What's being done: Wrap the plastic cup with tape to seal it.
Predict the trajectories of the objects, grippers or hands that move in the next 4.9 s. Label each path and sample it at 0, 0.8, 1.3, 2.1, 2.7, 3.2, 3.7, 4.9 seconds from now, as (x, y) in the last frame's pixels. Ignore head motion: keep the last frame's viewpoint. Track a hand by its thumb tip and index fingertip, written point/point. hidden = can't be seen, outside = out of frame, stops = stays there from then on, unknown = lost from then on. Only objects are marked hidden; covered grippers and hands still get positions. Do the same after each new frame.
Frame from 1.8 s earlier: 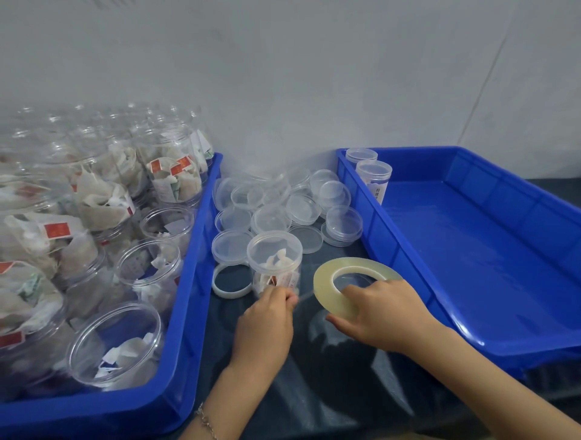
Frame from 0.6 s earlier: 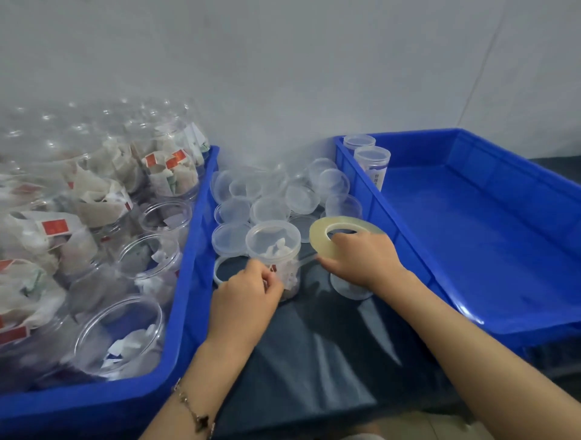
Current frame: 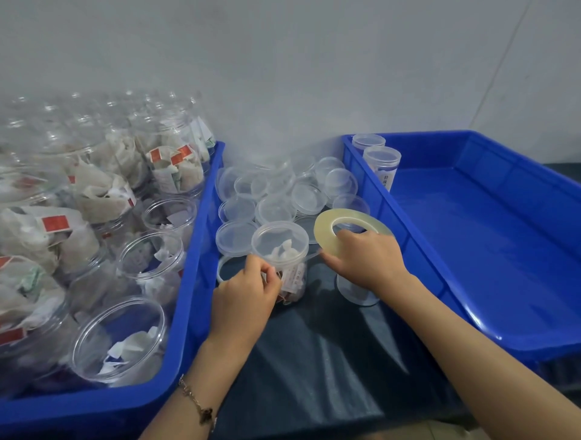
clear lidded plastic cup with tea bags: (282, 261) (281, 254) (284, 287) (288, 289) (292, 284) (279, 278) (270, 277) (289, 275)
roll of clear yellowish tape: (354, 235) (351, 233) (334, 233) (323, 236) (342, 262) (337, 232) (312, 227) (328, 252)
left hand: (267, 271)/(262, 278) (313, 276)/(254, 227) (291, 260)/(270, 232) (265, 258)/(260, 242) (309, 264)/(263, 246) (304, 265)/(246, 232) (289, 260)/(242, 235) (272, 262)/(252, 247)
right hand: (318, 246)/(334, 232) (325, 252)/(343, 250) (336, 245)/(327, 235) (320, 245)/(321, 245) (329, 264)/(326, 262) (361, 260)/(346, 248) (321, 237)/(316, 235) (330, 261)/(328, 259)

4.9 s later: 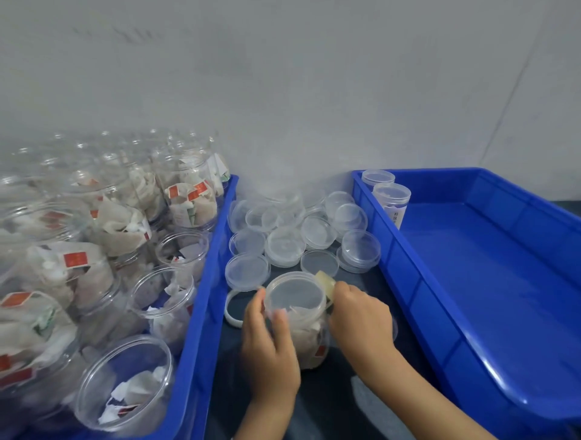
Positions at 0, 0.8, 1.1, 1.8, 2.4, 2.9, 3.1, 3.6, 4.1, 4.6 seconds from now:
clear lidded plastic cup with tea bags: (298, 319) (289, 321) (288, 320) (295, 315) (289, 325) (296, 330) (307, 335) (305, 337) (298, 325) (297, 326)
roll of clear yellowish tape: (338, 292) (337, 271) (317, 254) (330, 260) (351, 263) (345, 258) (338, 264) (337, 266) (346, 278) (356, 267)
left hand: (281, 303)/(262, 285) (311, 322)/(261, 276) (308, 316)/(259, 276) (331, 309)/(275, 256) (321, 296)/(292, 270) (339, 317)/(313, 278) (336, 325)/(325, 288) (336, 305)/(320, 294) (329, 293)/(299, 280) (329, 291)/(301, 280)
right hand: (339, 302)/(338, 300) (341, 282)/(330, 268) (318, 263)/(311, 253) (319, 273)/(319, 266) (350, 284)/(319, 254) (359, 283)/(327, 255) (350, 286)/(319, 260) (338, 284)/(305, 249) (319, 298)/(313, 244) (331, 298)/(314, 245)

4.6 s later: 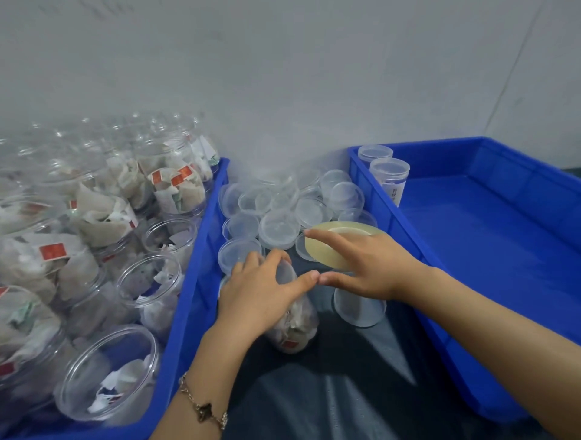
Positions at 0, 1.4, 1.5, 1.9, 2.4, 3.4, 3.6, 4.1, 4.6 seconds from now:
clear lidded plastic cup with tea bags: (288, 308) (297, 314) (298, 314) (303, 316) (299, 315) (308, 323) (306, 321) (302, 320) (297, 293)
roll of clear yellowish tape: (346, 245) (349, 252) (350, 253) (351, 253) (354, 246) (321, 249) (333, 265) (329, 263) (331, 273)
left hand: (318, 271)/(291, 262) (319, 279)/(295, 265) (319, 275)/(293, 263) (324, 274)/(298, 259) (321, 271)/(298, 254) (326, 273)/(303, 251) (335, 266)/(305, 265) (315, 240)/(297, 241) (275, 277)/(278, 258)
right hand: (320, 279)/(302, 225) (312, 280)/(303, 249) (308, 275)/(300, 250) (314, 263)/(297, 250) (310, 248)/(303, 240) (294, 247)/(295, 225) (306, 281)/(303, 266) (320, 276)/(311, 263) (290, 312)/(316, 239)

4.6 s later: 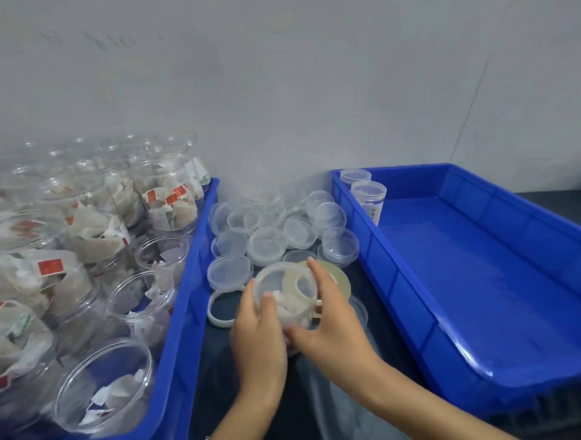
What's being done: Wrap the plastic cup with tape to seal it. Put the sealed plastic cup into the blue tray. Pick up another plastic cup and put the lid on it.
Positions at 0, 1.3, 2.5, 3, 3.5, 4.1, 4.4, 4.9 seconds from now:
clear lidded plastic cup with tea bags: (286, 304) (380, 216) stops
clear plastic cup with red-tagged tea bags: (15, 328) (15, 328) (15, 328) hidden hidden hidden hidden (282, 304)
left hand: (266, 290)/(268, 272) (387, 233)/(371, 209) unknown
right hand: (280, 321)/(303, 253) (379, 219)/(383, 202) (98, 288)/(86, 273) unknown

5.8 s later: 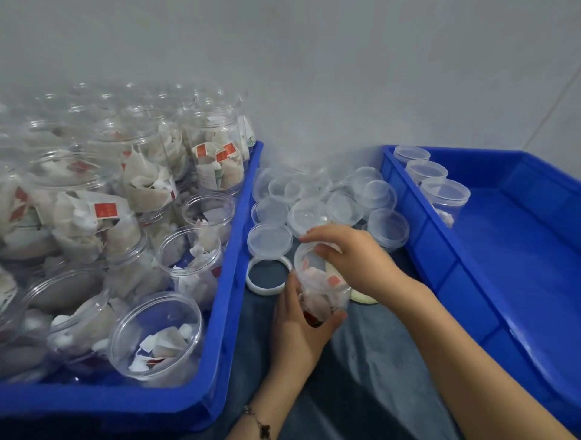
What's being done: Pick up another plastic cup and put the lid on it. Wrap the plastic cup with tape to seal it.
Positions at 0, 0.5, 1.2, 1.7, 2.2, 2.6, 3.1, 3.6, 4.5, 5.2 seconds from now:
left hand: (346, 315)/(299, 266) (346, 314)/(298, 265) (345, 312)/(299, 265) (345, 312)/(300, 266) (336, 309)/(312, 277) (348, 313)/(309, 263) (333, 309)/(310, 282) (343, 317)/(312, 272) (347, 314)/(304, 261) (337, 318)/(295, 271)
right hand: (314, 244)/(298, 231) (315, 246)/(308, 233) (291, 273)/(285, 245) (291, 274)/(286, 247) (292, 269)/(309, 263) (288, 277)/(289, 227) (286, 269)/(324, 230) (290, 247)/(311, 243) (289, 248)/(300, 228) (351, 252)/(350, 234)

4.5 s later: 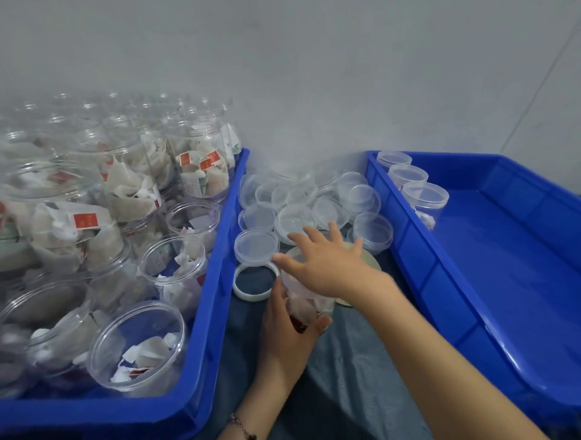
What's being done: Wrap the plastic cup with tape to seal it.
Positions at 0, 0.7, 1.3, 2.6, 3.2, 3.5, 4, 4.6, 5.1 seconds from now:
roll of clear yellowish tape: (348, 274) (347, 274) (370, 315) (377, 318) (376, 315) (376, 314) (386, 310) (386, 266) (384, 261)
left hand: (332, 317)/(289, 266) (323, 322)/(281, 276) (325, 311)/(256, 273) (329, 324)/(337, 328) (336, 354)/(338, 360) (327, 353)/(337, 360) (301, 310)/(301, 321) (265, 292)/(270, 299) (276, 298)/(277, 301)
right hand: (273, 253)/(285, 233) (336, 255)/(335, 238) (349, 331)/(366, 332) (340, 334)/(367, 337) (361, 359)/(368, 350) (351, 344)/(358, 331) (366, 333)/(401, 331) (375, 287)/(390, 292) (373, 286)/(389, 288)

